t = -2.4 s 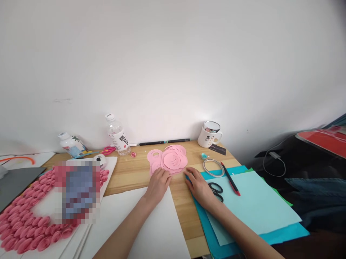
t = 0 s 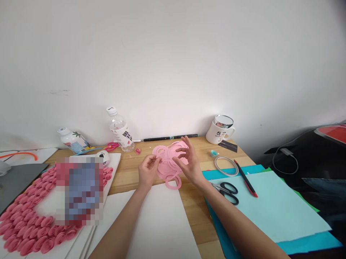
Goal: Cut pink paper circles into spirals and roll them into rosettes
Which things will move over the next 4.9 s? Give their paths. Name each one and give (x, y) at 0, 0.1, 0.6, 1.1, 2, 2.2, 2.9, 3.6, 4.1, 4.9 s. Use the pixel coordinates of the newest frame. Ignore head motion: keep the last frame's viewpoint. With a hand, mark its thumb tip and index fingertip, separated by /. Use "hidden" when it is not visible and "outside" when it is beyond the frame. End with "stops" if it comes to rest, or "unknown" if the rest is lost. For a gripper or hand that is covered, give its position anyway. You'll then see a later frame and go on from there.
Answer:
left hand: (160, 159)/(158, 159) (160, 161)/(160, 160) (161, 162)/(162, 163) (152, 155)/(152, 157) (168, 164)/(167, 167) stops
right hand: (177, 156)/(181, 141) (175, 158)/(175, 150) (174, 166)/(174, 161) (176, 155)/(175, 151) (173, 163)/(172, 166) (174, 164)/(170, 166) (173, 168)/(172, 167) (174, 165)/(171, 163) (174, 165)/(171, 164) (175, 166)/(173, 160)

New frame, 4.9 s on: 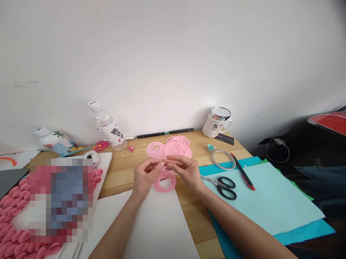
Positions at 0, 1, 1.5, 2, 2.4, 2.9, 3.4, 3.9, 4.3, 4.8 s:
left hand: (163, 163)/(162, 166) (164, 164)/(162, 166) (161, 168)/(173, 161) (159, 168)/(172, 162) (163, 164)/(164, 160) (165, 164)/(165, 165) (163, 163)/(162, 162) (165, 165)/(165, 164) (166, 166)/(166, 170) (166, 171)/(167, 177)
right hand: (169, 165)/(167, 158) (169, 167)/(168, 161) (169, 167)/(167, 163) (168, 168)/(166, 164) (171, 163)/(171, 157) (169, 166)/(172, 154) (170, 164)/(169, 151) (169, 166)/(171, 155) (166, 170)/(171, 157) (164, 175)/(168, 164)

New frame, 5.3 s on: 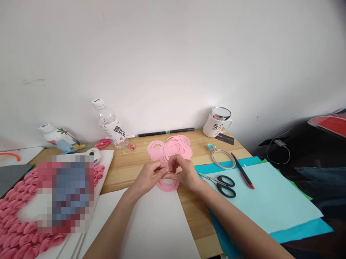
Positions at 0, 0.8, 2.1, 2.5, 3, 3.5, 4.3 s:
pink paper spiral: (168, 181) (170, 176) (167, 175) (160, 171) stops
left hand: (167, 168)/(165, 176) (168, 164)/(170, 165) (163, 159)/(163, 164) (160, 160)/(160, 154) (166, 161)/(166, 171) (165, 160)/(163, 172) (164, 160)/(161, 173)
right hand: (163, 176)/(169, 166) (175, 158)/(170, 156) (175, 155)/(175, 153) (175, 156)/(176, 154) (169, 162)/(171, 161) (171, 160)/(171, 155) (172, 157)/(171, 156)

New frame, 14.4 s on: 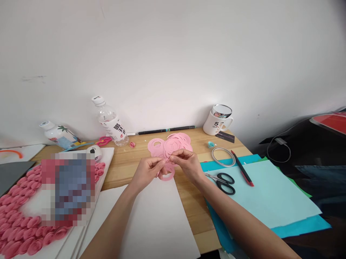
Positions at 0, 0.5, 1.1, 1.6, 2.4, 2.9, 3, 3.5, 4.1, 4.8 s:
left hand: (168, 161)/(165, 174) (166, 160)/(164, 173) (165, 160)/(162, 171) (166, 160)/(162, 172) (165, 160)/(163, 169) (166, 160)/(162, 170) (166, 160)/(163, 170) (163, 159)/(164, 165) (164, 159)/(165, 164) (165, 159)/(167, 161)

